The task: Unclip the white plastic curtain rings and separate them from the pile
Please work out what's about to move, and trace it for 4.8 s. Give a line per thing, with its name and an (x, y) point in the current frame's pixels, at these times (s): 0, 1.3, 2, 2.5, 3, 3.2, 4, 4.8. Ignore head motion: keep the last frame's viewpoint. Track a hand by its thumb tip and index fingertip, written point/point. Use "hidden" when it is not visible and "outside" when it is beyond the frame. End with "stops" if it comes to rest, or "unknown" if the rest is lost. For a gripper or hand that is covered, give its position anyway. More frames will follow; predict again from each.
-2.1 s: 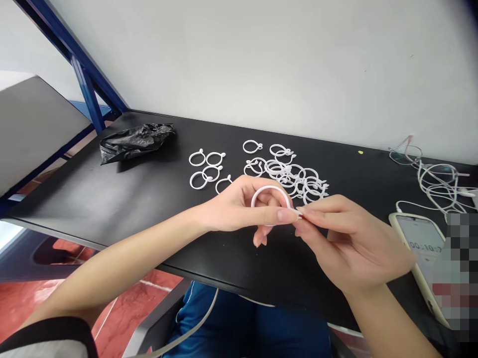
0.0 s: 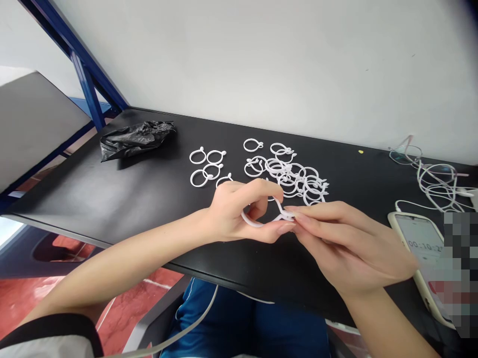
white plastic curtain ring: (261, 211) (261, 211) (197, 157) hidden hidden hidden (199, 158) (199, 158)
white plastic curtain ring: hidden hidden (259, 198) (259, 198) (259, 198) (263, 206) hidden (270, 204)
left hand: (302, 227)/(280, 207) (297, 222)/(280, 210) (212, 138)/(201, 146) (217, 147)/(203, 155) (216, 144)/(207, 145) (224, 141)/(219, 143) (295, 235)/(299, 187) (289, 220)/(277, 209)
right hand: (289, 221)/(291, 224) (290, 226)/(289, 230) (254, 222)/(245, 199) (257, 218)/(249, 204) (259, 216)/(253, 214) (257, 214)/(257, 221) (271, 221)/(264, 220) (290, 223)/(283, 206)

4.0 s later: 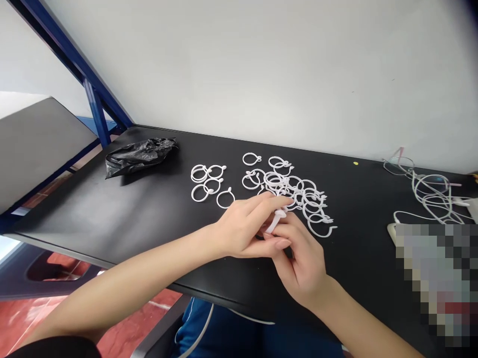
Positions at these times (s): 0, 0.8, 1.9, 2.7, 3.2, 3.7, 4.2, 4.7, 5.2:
white plastic curtain ring: (273, 223) (266, 232) (271, 237) (260, 232) (259, 228) stops
left hand: (294, 253)/(296, 204) (288, 237)/(276, 225) (287, 278)/(296, 224) (288, 262)/(292, 220) (278, 251)/(280, 209) (278, 247)/(289, 219) (277, 246)/(278, 228) (277, 248)/(279, 227) (277, 248)/(273, 227)
right hand: (270, 237)/(263, 238) (289, 240)/(281, 224) (296, 243)/(299, 237) (287, 239)/(286, 233) (287, 233)/(282, 232) (289, 238)/(283, 243) (293, 238)/(282, 240) stops

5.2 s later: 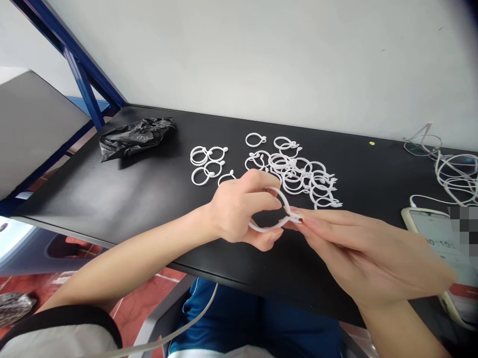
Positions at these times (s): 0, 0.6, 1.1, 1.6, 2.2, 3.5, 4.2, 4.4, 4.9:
white plastic curtain ring: (272, 179) (272, 179) (272, 179) (272, 179) (272, 179) (281, 191) (285, 202) (286, 203) (285, 208)
left hand: (284, 233)/(279, 211) (284, 231)/(278, 215) (283, 233)/(276, 218) (291, 222)/(304, 189) (238, 168)/(234, 168) (242, 170)/(236, 162) (289, 207)/(290, 190) (288, 206)/(292, 194) (287, 206)/(295, 199)
right hand: (299, 226)/(285, 223) (304, 223)/(288, 222) (302, 234)/(282, 227) (301, 212)/(293, 208) (268, 215)/(261, 198) (282, 203)/(283, 211) (283, 214)/(275, 222) (282, 215)/(273, 221) (283, 217)/(277, 224)

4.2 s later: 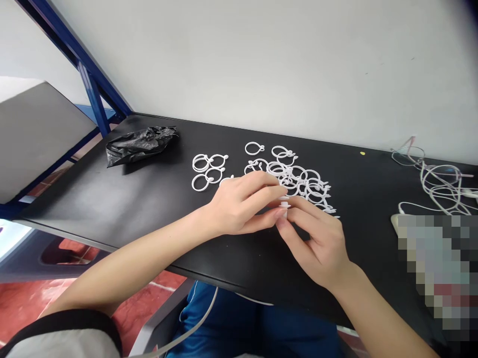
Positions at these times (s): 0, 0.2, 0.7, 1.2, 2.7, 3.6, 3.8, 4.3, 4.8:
white plastic curtain ring: (281, 207) (282, 208) (281, 212) (282, 210) (283, 210) (275, 207) (270, 205) (266, 214) (266, 215)
left hand: (284, 211)/(286, 196) (284, 210)/(287, 199) (282, 210)/(289, 204) (285, 211)/(298, 201) (297, 240)/(297, 196) (293, 232)/(291, 194) (290, 230)/(289, 195) (288, 234)/(289, 201) (286, 237)/(291, 206)
right hand: (279, 218)/(272, 226) (278, 218)/(271, 224) (279, 220)/(274, 226) (289, 217)/(291, 207) (290, 218)/(297, 211) (291, 217)/(298, 209) (290, 217)/(294, 208) (288, 219)/(291, 214) (286, 225)/(292, 229)

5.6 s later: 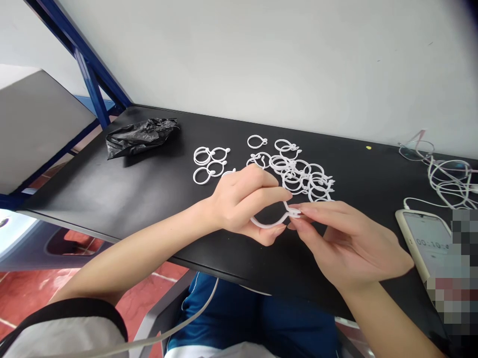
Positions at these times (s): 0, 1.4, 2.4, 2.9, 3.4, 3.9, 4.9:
left hand: (289, 229)/(290, 200) (289, 233)/(291, 200) (290, 232)/(291, 202) (287, 231)/(287, 208) (306, 253)/(295, 193) (296, 222)/(278, 203) (290, 225)/(277, 204)
right hand: (289, 216)/(295, 211) (289, 217)/(293, 212) (290, 219)/(296, 211) (287, 222)/(295, 212) (294, 221)/(306, 215) (282, 221)/(284, 220) (289, 222)/(289, 223)

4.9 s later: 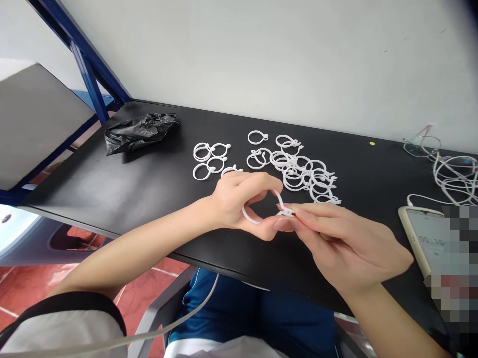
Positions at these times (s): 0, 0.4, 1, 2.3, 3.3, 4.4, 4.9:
white plastic curtain ring: (263, 206) (262, 206) (262, 206) (263, 207) (260, 214) (261, 210) (260, 190)
left hand: (292, 221)/(278, 199) (290, 219)/(278, 200) (289, 218)/(277, 201) (287, 219)/(277, 202) (289, 230)/(278, 210) (285, 222)/(274, 201) (276, 191)/(263, 185)
right hand: (290, 218)/(291, 218) (291, 219)/(292, 219) (290, 218)/(290, 219) (286, 222)/(285, 221) (280, 227)/(289, 223) (285, 222)/(288, 224) (289, 193)/(284, 188)

